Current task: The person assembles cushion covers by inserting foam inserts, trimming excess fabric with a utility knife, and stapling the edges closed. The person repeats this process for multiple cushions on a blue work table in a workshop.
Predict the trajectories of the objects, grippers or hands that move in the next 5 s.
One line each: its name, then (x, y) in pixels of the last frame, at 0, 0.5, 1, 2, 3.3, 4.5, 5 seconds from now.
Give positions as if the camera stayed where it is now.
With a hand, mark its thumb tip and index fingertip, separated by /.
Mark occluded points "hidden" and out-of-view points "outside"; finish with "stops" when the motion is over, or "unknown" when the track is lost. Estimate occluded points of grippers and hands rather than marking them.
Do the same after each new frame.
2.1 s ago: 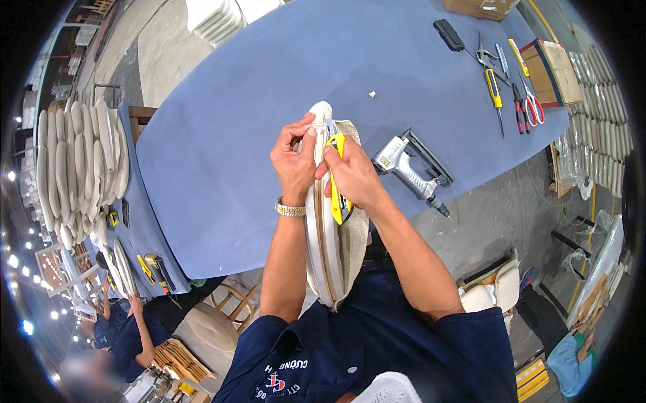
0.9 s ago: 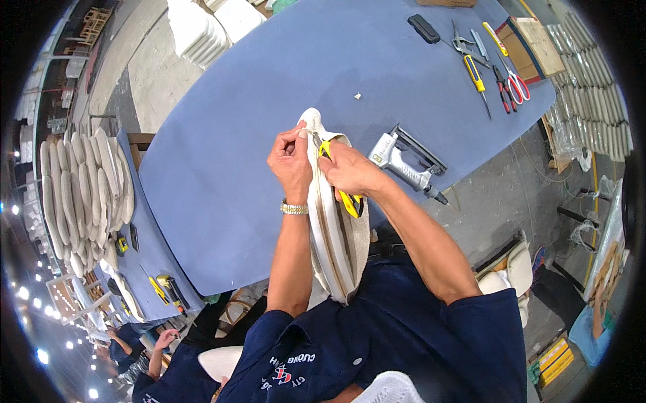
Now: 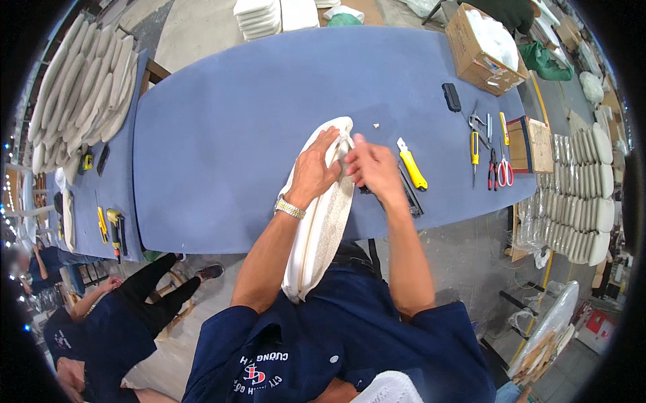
cream fabric-covered cushion: (321, 212) (319, 214) (303, 193) (310, 200) (308, 173) (301, 199) (305, 173)
silver pneumatic staple gun: (406, 193) (406, 193) (406, 193) (384, 177) (373, 167) (377, 181) (378, 178)
left hand: (335, 161)/(336, 130) (338, 165)/(341, 142) (336, 121)/(344, 112) (342, 160)/(336, 128) (342, 170)/(343, 131) (328, 153)/(315, 125) (300, 94)/(290, 91)
right hand: (355, 136)/(348, 161) (350, 140)/(346, 158) (333, 144)/(328, 162) (381, 199)/(396, 174) (367, 181)/(366, 151) (368, 195)/(373, 155) (411, 160)/(422, 150)

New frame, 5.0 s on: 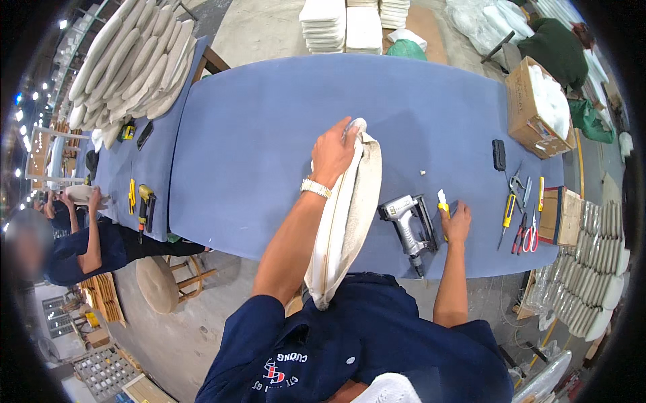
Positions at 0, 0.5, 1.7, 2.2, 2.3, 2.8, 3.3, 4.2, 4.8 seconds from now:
cream fabric-covered cushion: (345, 207) (347, 207) (338, 216) (338, 215) (338, 215) (335, 217) (333, 221) (348, 207) (324, 210)
yellow utility knife: (445, 214) (397, 168) (345, 154) (346, 153) (346, 152) (349, 159) (342, 167) (408, 198) (454, 216)
left hand: (355, 129)/(345, 122) (334, 140)/(341, 136) (350, 159)/(342, 144) (351, 158)/(342, 150) (350, 157)/(341, 151) (354, 166)/(343, 160) (349, 174)/(338, 164) (418, 220)/(421, 192) (365, 138)/(350, 123)
right hand: (446, 209)/(458, 200) (390, 158)/(407, 153) (366, 142)/(367, 151) (364, 139)/(363, 149) (361, 139)/(361, 149) (369, 141)/(367, 152) (368, 147)/(365, 155) (464, 247)/(454, 235) (464, 220)/(473, 215)

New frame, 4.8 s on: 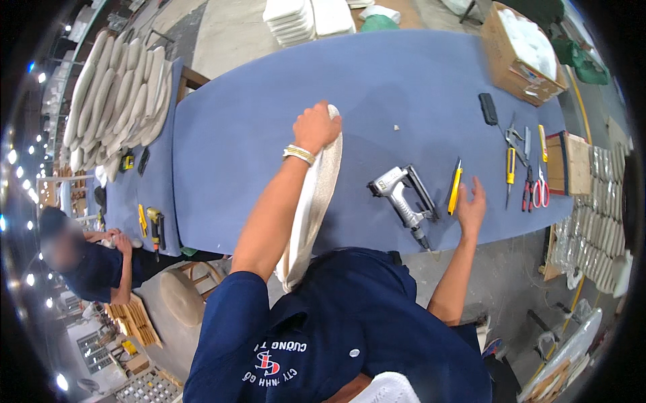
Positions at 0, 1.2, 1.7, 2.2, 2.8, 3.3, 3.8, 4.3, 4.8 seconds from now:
cream fabric-covered cushion: (315, 196) (188, 271) (288, 168) (309, 178) (313, 202) (309, 178) (275, 199) (295, 178) (316, 170)
left hand: (340, 118)/(324, 107) outside (239, 197)/(233, 193) (254, 237)/(232, 211) (326, 147)/(326, 114) (277, 167)/(281, 145) (242, 213)/(234, 176) (253, 200)/(252, 174) (281, 208)/(263, 171)
right hand: (463, 184)/(473, 177) (392, 215)/(394, 207) (327, 180)/(331, 180) (353, 155)/(348, 157) (341, 163)/(340, 170) (301, 144)/(309, 138) (231, 181)/(230, 163) (335, 178)/(340, 186) (338, 143)/(343, 157)

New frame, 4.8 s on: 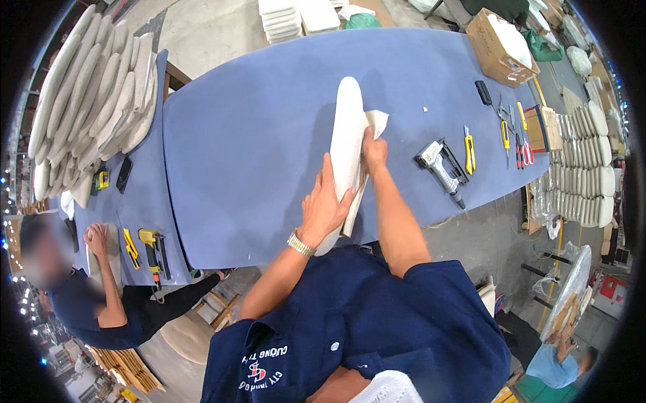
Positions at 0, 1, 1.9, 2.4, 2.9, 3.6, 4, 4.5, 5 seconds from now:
cream fabric-covered cushion: (348, 156) (339, 163) (301, 169) (309, 166) (322, 159) (326, 170) (321, 173) (336, 166) (341, 169)
left hand: (352, 190)/(321, 154) (335, 225)/(303, 194) (267, 208)/(259, 203) (288, 228)/(302, 226) (315, 231)/(333, 219) (353, 230)/(328, 235) (353, 232)/(327, 237) (364, 230)/(349, 224) (367, 227)/(329, 240)
right hand: (370, 128)/(369, 142) (359, 159)/(358, 166) (326, 197)/(331, 197) (330, 221)/(338, 224) (329, 218)/(351, 219) (315, 229)/(338, 224) (322, 223)/(314, 216) (302, 227)/(320, 204) (308, 226)/(326, 204)

